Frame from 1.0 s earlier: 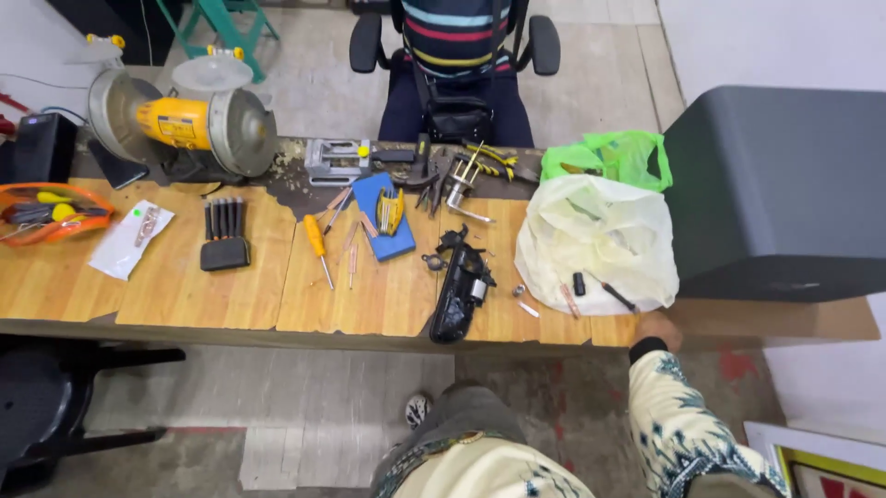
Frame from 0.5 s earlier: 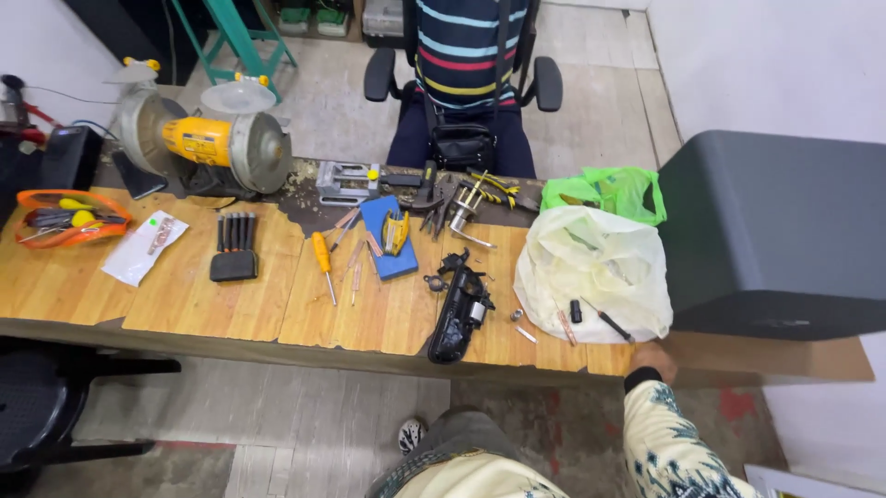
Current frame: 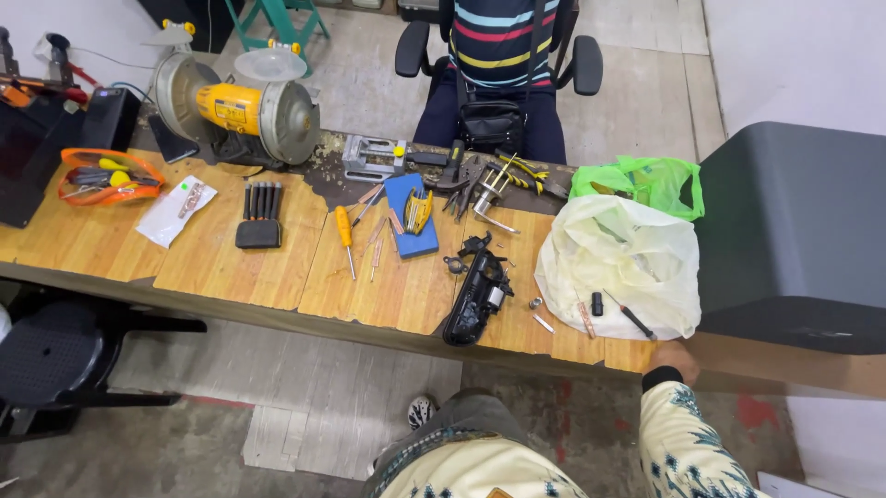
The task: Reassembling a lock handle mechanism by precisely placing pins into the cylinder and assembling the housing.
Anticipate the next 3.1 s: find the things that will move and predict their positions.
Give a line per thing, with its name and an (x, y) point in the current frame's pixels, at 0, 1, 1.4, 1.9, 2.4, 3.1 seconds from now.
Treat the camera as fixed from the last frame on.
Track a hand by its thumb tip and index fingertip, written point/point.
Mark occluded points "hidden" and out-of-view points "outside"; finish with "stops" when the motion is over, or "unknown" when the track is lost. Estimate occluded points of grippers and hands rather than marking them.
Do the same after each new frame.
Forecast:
left hand: (178, 372)/(149, 278) (340, 328)/(327, 331) (356, 322)/(339, 325) (368, 309)/(347, 321) (375, 305)/(348, 319) (372, 311)/(345, 326)
right hand: (663, 357)/(662, 359) (668, 353)/(663, 365) (661, 373)/(667, 376) (660, 377)/(670, 376) (655, 379)/(666, 375) (648, 398)/(666, 386)

